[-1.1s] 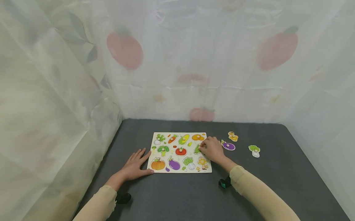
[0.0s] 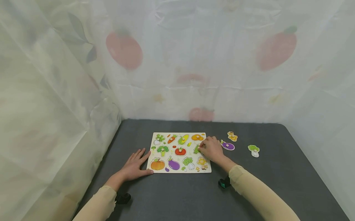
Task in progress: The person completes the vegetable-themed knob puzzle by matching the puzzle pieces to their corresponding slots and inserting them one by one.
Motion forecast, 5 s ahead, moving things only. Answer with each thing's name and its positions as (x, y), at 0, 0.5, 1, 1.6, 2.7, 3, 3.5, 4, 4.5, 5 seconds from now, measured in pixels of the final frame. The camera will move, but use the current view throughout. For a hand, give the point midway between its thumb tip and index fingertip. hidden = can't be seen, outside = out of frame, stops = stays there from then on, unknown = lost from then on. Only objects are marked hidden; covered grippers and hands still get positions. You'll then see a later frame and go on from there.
orange pumpkin puzzle piece: hidden (213, 144) (213, 144) (214, 144) (214, 144) (214, 143) (213, 141) (200, 141) (180, 149) (165, 161)
right hand: (196, 150) (207, 139) (212, 142) (211, 145) (211, 145) (211, 145) (211, 143) (197, 143) (177, 150) (161, 160)

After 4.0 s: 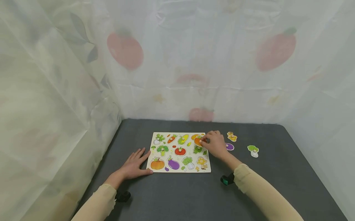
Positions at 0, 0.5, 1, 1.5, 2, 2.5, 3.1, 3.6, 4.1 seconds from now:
orange pumpkin puzzle piece: (200, 141) (180, 149) (164, 160) (158, 163) stops
right hand: (197, 142) (177, 150) (161, 160) (156, 163) (153, 164) (152, 164) (152, 165) (152, 165) (167, 149)

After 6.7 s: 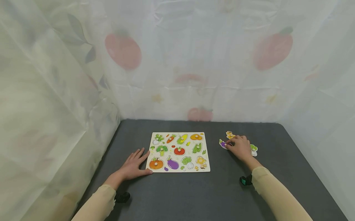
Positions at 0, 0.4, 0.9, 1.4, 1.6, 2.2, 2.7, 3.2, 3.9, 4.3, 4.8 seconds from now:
purple eggplant puzzle piece: (225, 145) (225, 145) (225, 145) (225, 145) (224, 145) (203, 146) (185, 154) (175, 162) (173, 163) stops
right hand: (223, 146) (223, 146) (223, 146) (223, 145) (221, 145) (200, 147) (182, 155) (172, 162) (168, 164) stops

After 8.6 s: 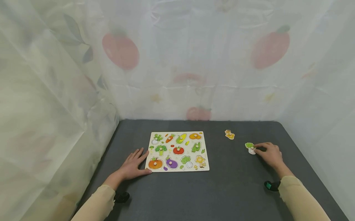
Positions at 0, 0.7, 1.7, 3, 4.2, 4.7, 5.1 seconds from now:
green and white cabbage puzzle piece: (251, 148) (251, 148) (251, 148) (243, 145) (197, 155) (189, 160) (187, 161)
right hand: (252, 149) (250, 148) (250, 149) (242, 146) (195, 157) (187, 161) (185, 163)

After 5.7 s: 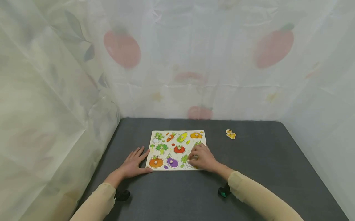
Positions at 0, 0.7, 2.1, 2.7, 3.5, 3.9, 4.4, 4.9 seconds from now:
right hand: (185, 163) (185, 163) (228, 135) (229, 134) (229, 137) stops

